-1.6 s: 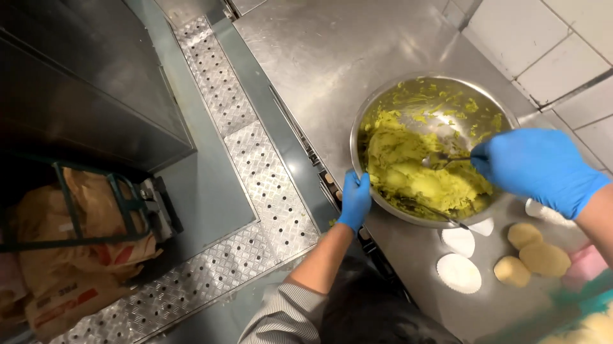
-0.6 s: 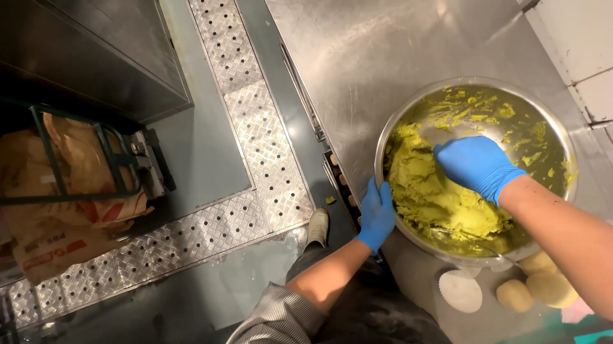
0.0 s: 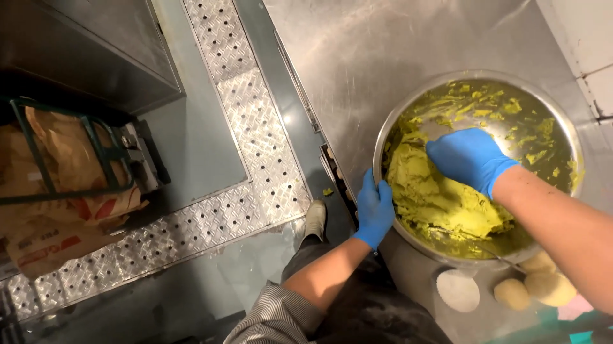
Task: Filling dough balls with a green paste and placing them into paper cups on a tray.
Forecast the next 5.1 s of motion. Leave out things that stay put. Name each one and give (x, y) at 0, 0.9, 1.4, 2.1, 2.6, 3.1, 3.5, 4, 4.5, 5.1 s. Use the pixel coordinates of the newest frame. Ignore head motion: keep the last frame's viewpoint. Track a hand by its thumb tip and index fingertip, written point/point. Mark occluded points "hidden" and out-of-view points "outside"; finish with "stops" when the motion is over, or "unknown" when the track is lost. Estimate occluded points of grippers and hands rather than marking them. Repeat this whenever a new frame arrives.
steel bowl of green paste: (478, 168) (475, 169) (481, 167) (474, 160) (498, 155) stops
metal spoon: (445, 131) (460, 116) (479, 139) (515, 184) (512, 202) (523, 213) stops
round piece of dough: (512, 293) (512, 293) (512, 293) (512, 293) (512, 293) (512, 293) (503, 252) outside outside outside
left hand: (381, 182)/(376, 163) (380, 185)/(377, 167) (380, 180)/(373, 160) (371, 180)/(372, 161) (360, 178)/(346, 161) (390, 202)/(387, 184) (436, 247)/(445, 224) outside/(583, 327) outside/(584, 329) outside/(577, 343)
right hand: (447, 148)/(451, 156) (464, 119)/(460, 118) (427, 119)/(426, 125) (531, 215)/(523, 191) (496, 224)/(504, 202) (504, 259)/(505, 258) (479, 233)/(479, 237) (546, 326)/(537, 299) (575, 337)/(578, 327) outside

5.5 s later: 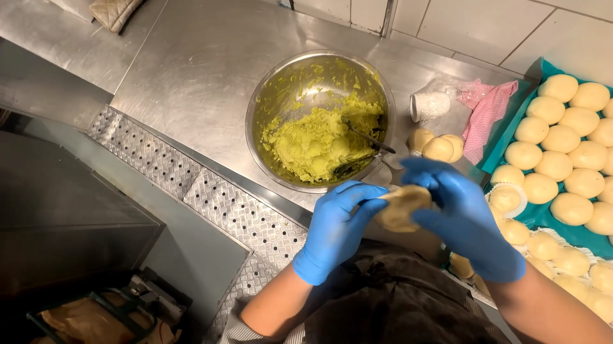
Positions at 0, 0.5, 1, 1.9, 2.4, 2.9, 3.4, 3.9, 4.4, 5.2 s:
metal spoon: (369, 139) (369, 139) (369, 139) (369, 139) (377, 137) (372, 117) (348, 169) (361, 170) (406, 158) (376, 141)
round piece of dough: (403, 207) (404, 203) (393, 208) (334, 221) (265, 211) (271, 179) (254, 173) (281, 188) (278, 187) (280, 200)
left hand: (385, 201)/(387, 191) (385, 210)/(394, 192) (386, 206)/(382, 187) (318, 235)/(343, 186) (262, 209)/(274, 197) (266, 179)/(287, 165) (268, 165)/(289, 149) (307, 200)/(307, 166) (299, 195)/(295, 167) (292, 204)/(310, 180)
right hand: (404, 213)/(404, 199) (399, 221)/(401, 173) (396, 205)/(397, 201) (358, 213)/(354, 211) (388, 152)/(393, 132) (394, 122)/(386, 124) (371, 188)/(361, 174) (402, 183)/(389, 178) (429, 165)/(424, 157) (349, 195)/(333, 177)

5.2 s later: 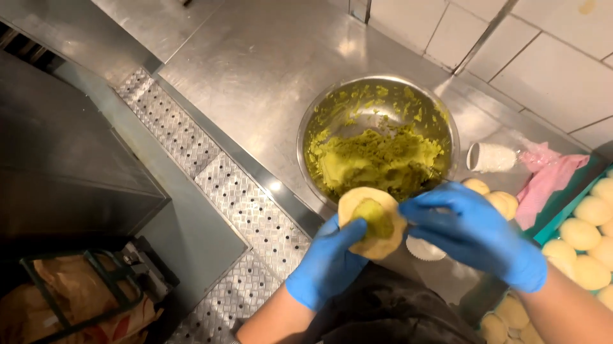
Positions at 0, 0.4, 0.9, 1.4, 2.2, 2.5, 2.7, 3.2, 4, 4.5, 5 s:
round piece of dough: (372, 223) (383, 232) (389, 238) (397, 250) (405, 250) (397, 241) (402, 259) (400, 248) (448, 252) (552, 325) outside
left hand: (358, 226)/(376, 205) (373, 236)/(394, 215) (388, 246)/(405, 219) (400, 256)/(417, 230) (387, 241)/(415, 225) (399, 238)/(414, 218) (406, 258)/(420, 236) (399, 250)/(420, 225) (459, 258)/(477, 242) (546, 325)/(568, 311) outside
right hand: (417, 232)/(406, 210) (417, 250)/(404, 230) (423, 234)/(420, 226) (420, 254)/(410, 212) (434, 243)/(432, 233) (427, 251)/(425, 241) (421, 276)/(412, 234) (419, 257)/(429, 248) (468, 276)/(475, 268) outside outside

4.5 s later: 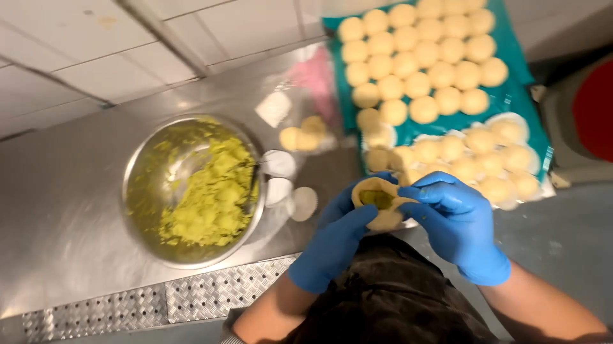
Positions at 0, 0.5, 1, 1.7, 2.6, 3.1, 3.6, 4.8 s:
round piece of dough: (378, 203) (486, 228) (563, 245) (545, 276) (585, 237) (596, 235) (534, 223) (542, 245)
left hand: (369, 212)/(381, 180) (484, 231)/(504, 199) (579, 237)/(589, 212) (522, 241)/(541, 247) (573, 202)/(602, 188) (608, 205)/(612, 197) (468, 124)/(493, 168) (527, 202)/(553, 188)
right hand: (401, 209)/(403, 200) (500, 238)/(511, 224) (554, 268)/(576, 258) outside (603, 262)/(608, 256) outside/(601, 247) outside/(608, 259) (565, 271)/(559, 264)

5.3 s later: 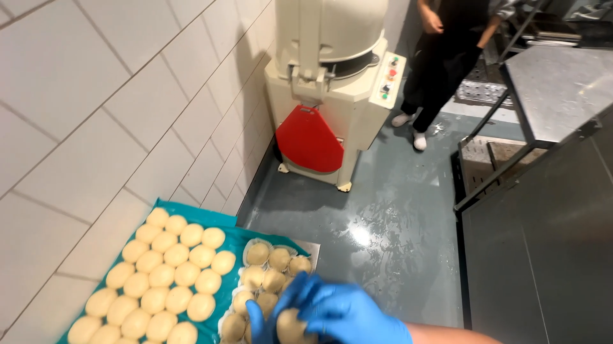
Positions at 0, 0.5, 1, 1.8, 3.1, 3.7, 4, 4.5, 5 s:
round piece of dough: (293, 327) outside outside outside outside (224, 322) (192, 330) outside outside
white paper cup: hidden outside outside outside outside (239, 308) (210, 313) (204, 343) (208, 341)
left hand: (271, 298)/(296, 278) (222, 304)/(284, 265) outside outside outside (241, 329)/(234, 324) (238, 332)/(232, 323) (225, 341)/(220, 333) outside
right hand: (307, 324)/(308, 329) (307, 330)/(295, 320) (232, 306)/(221, 301) outside outside (271, 282)/(254, 275) (226, 284)/(220, 275) (223, 317)/(210, 307) (223, 320)/(213, 310)

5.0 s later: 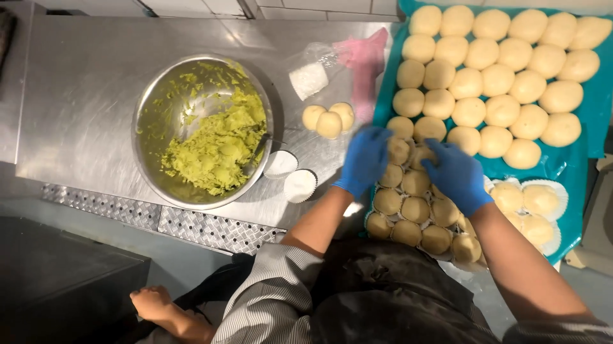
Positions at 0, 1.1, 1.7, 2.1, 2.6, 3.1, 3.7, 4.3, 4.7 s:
round piece of dough: (424, 156) (395, 147) (395, 147) (395, 147) hidden hidden hidden hidden hidden
white paper cup: (424, 159) hidden (395, 150) (395, 150) hidden hidden hidden hidden hidden
round piece of dough: (329, 124) (369, 161) (373, 188) (372, 184) (362, 195) (313, 198) (326, 190) (309, 210) (313, 209)
left hand: (384, 145)/(391, 130) (357, 175)/(362, 166) (369, 199)/(357, 161) (355, 199)/(355, 175) (337, 204)/(338, 187) (277, 229)/(272, 207) (278, 227)/(278, 210) (287, 227)/(285, 206) (297, 219)/(291, 200)
right hand: (425, 161)/(427, 146) (401, 160)/(394, 151) (383, 186)/(385, 167) (387, 198)/(384, 154) (365, 203)/(363, 159) (348, 168)/(340, 160) (357, 168)/(343, 150) (328, 207)/(310, 184) (329, 213)/(312, 183)

